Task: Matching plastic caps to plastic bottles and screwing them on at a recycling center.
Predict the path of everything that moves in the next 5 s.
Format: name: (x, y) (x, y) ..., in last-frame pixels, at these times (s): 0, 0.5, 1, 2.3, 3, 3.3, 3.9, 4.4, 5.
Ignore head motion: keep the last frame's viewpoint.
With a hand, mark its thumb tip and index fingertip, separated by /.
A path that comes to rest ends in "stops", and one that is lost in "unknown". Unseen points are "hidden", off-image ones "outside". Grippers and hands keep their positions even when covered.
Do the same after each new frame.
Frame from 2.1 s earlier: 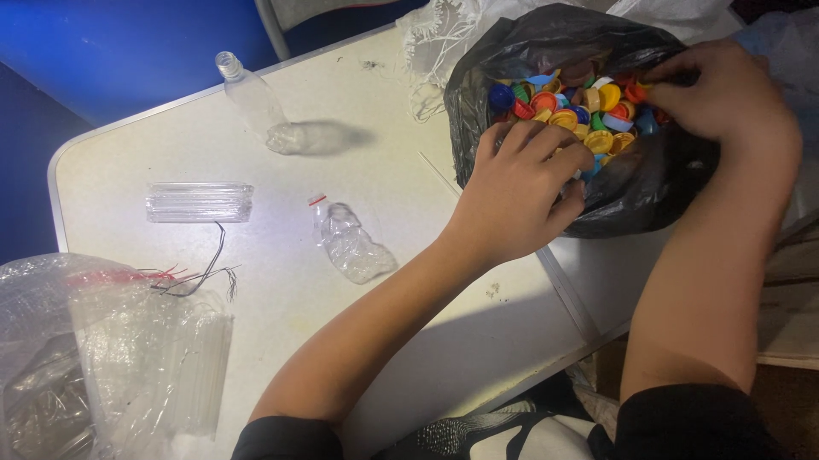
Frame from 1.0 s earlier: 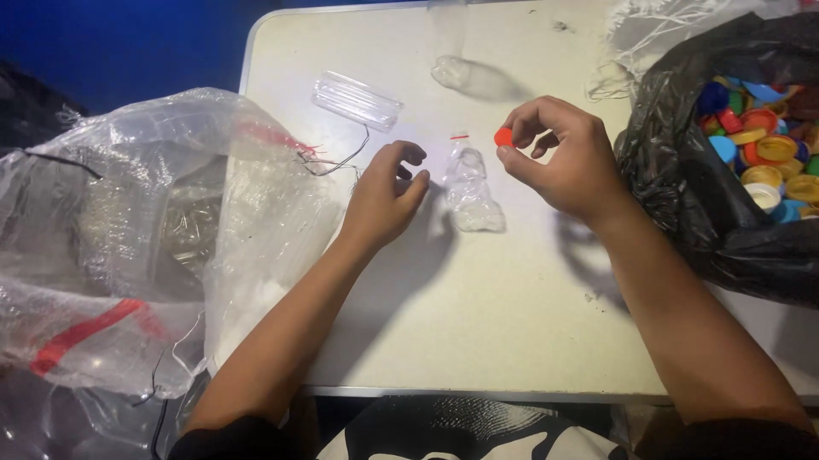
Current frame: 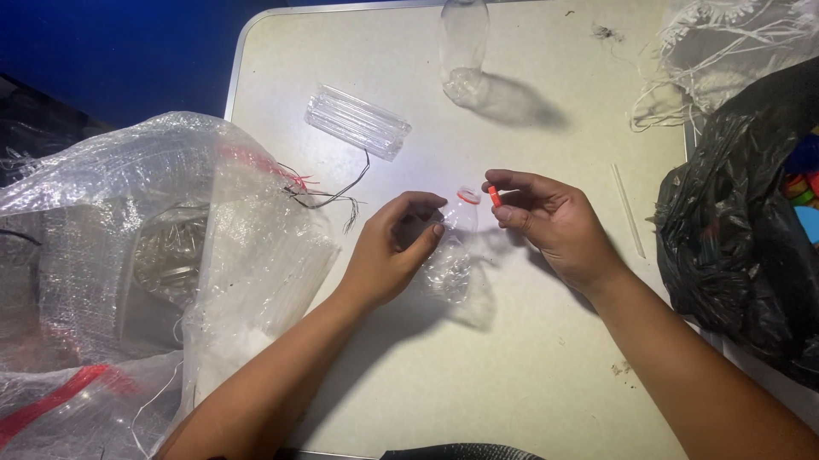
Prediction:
red bottle cap: (494, 195) (484, 210) (483, 225) (453, 183) (449, 178) (695, 26) outside outside outside
crushed clear bottle with red neck ring: (452, 249) (440, 251) (434, 259) (463, 236) (472, 232) (749, 105) outside outside outside
white woven sack: (729, 51) (729, 51) (729, 51) (729, 51) (729, 51) (729, 51) (729, 51) (729, 51) outside
left hand: (439, 226)/(436, 205) (438, 231)/(444, 209) (434, 235)/(447, 217) (443, 231)/(432, 210) (445, 232)/(444, 203) (473, 253)/(487, 244) (544, 263)/(559, 261) outside outside
right hand: (498, 213)/(488, 180) (492, 225)/(482, 198) (495, 238)/(483, 211) (484, 240)/(474, 224) (511, 224)/(497, 213) outside outside outside outside

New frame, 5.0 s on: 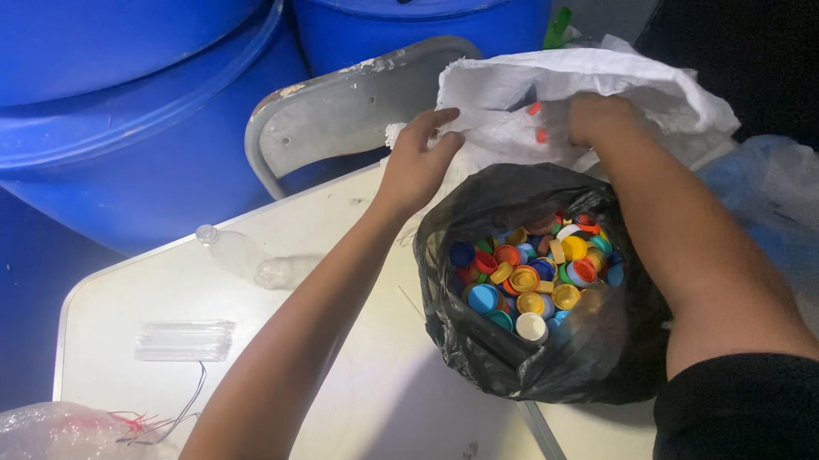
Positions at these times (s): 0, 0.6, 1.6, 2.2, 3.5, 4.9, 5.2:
white woven sack: (576, 109) (405, 178) stops
left hand: (456, 134)/(455, 111) (456, 178)/(458, 144) outside/(212, 446) outside/(213, 448) outside/(217, 450) (269, 453)/(264, 428) (269, 457)/(266, 437)
right hand: (578, 130)/(579, 112) (581, 136)/(569, 116) outside/(294, 421) (288, 407)/(295, 383) (364, 417)/(338, 365) outside outside

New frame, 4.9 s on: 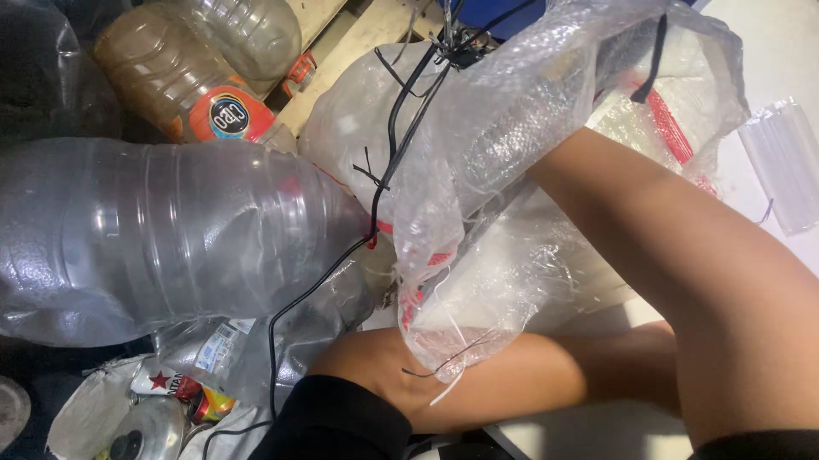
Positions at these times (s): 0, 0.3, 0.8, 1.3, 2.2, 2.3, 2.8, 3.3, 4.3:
clear bottle with orange neck ring: hidden hidden hidden (753, 309) outside outside outside outside outside
left hand: (730, 382)/(772, 377) (725, 382)/(755, 378) (742, 414)/(750, 407) (749, 448)/(756, 434) outside outside outside outside outside
right hand: (468, 155)/(440, 144) (459, 145)/(434, 131) (509, 139)/(485, 114) (790, 347)/(764, 282) outside outside outside outside outside

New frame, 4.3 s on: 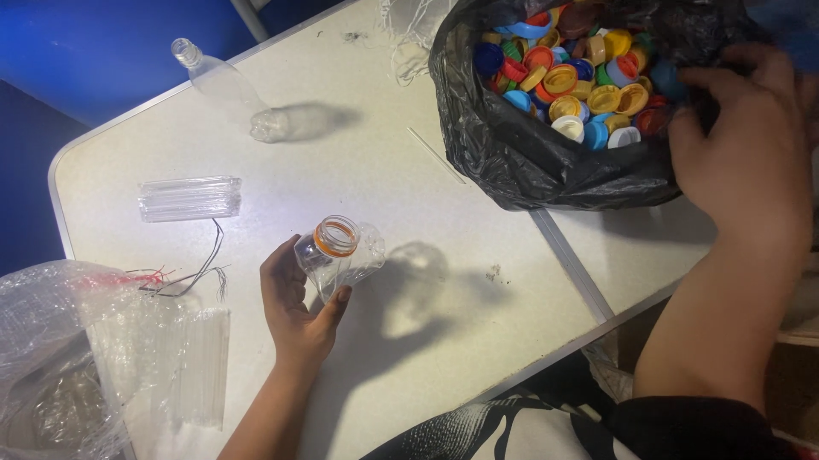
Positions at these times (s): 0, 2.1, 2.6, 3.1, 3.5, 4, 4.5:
clear bottle with orange neck ring: (339, 256) (339, 258) (323, 260) (369, 293) stops
left hand: (347, 287)/(296, 243) (344, 289)/(296, 238) (318, 239)/(313, 226) (523, 149)/(527, 120) (572, 70)/(582, 29) (536, 93)/(544, 64) (381, 229)/(373, 198)
right hand: (701, 133)/(696, 101) outside outside outside (628, 1)/outside unknown

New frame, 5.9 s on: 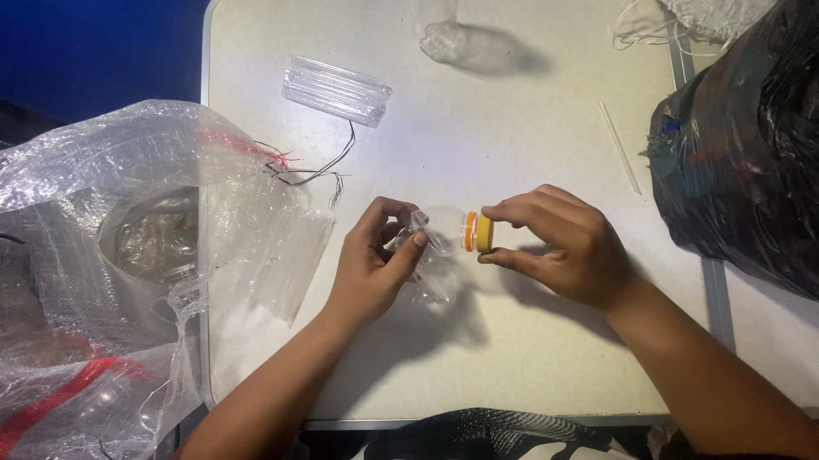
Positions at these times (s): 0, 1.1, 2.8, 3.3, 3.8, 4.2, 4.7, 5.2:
clear bottle with orange neck ring: (439, 249) (455, 240) outside outside outside outside hidden hidden
yellow bottle cap: (484, 233) (500, 224) outside outside outside outside outside hidden
white woven sack: (704, 18) (704, 18) (704, 18) outside outside outside outside outside
left hand: (424, 234)/(417, 220) (428, 231)/(416, 221) outside outside outside outside outside (456, 150)/(473, 91)
right hand: (491, 257)/(480, 221) (472, 275)/(462, 248) outside outside outside outside outside outside

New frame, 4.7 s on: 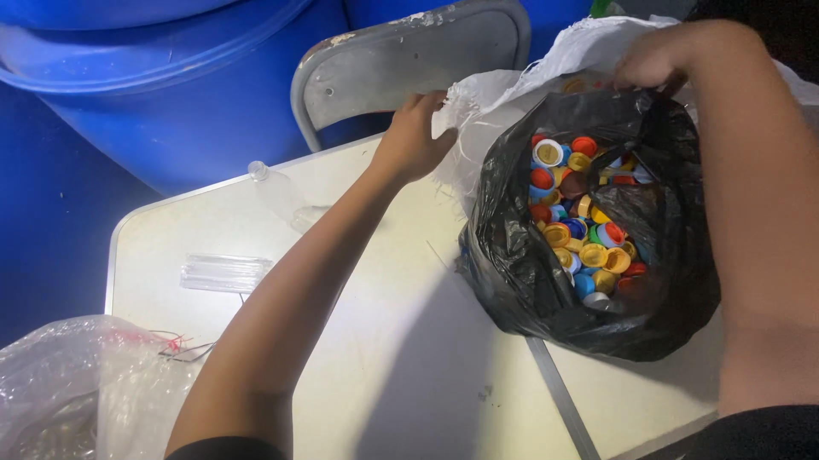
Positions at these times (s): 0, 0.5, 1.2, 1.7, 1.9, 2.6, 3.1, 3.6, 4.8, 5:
dented clear bottle without cap: hidden hidden hidden hidden hidden hidden hidden hidden (241, 373) (326, 334)
white woven sack: (595, 66) (415, 163) (310, 251) stops
left hand: (451, 130)/(440, 90) (298, 293)/(310, 250) (277, 403)/(283, 377) (277, 414)/(281, 393) (297, 407)/(300, 391) (336, 453)/(344, 433) (365, 384)/(371, 365) (385, 385)/(389, 368) (339, 419)/(346, 406) (321, 393)/(325, 365)
right hand: (616, 89)/(606, 85) (420, 115)/(402, 107) (335, 448)/(337, 442) (361, 431)/(355, 421) (377, 427)/(377, 424) outside outside outside (283, 382)/(269, 357) (372, 368)/(352, 318)

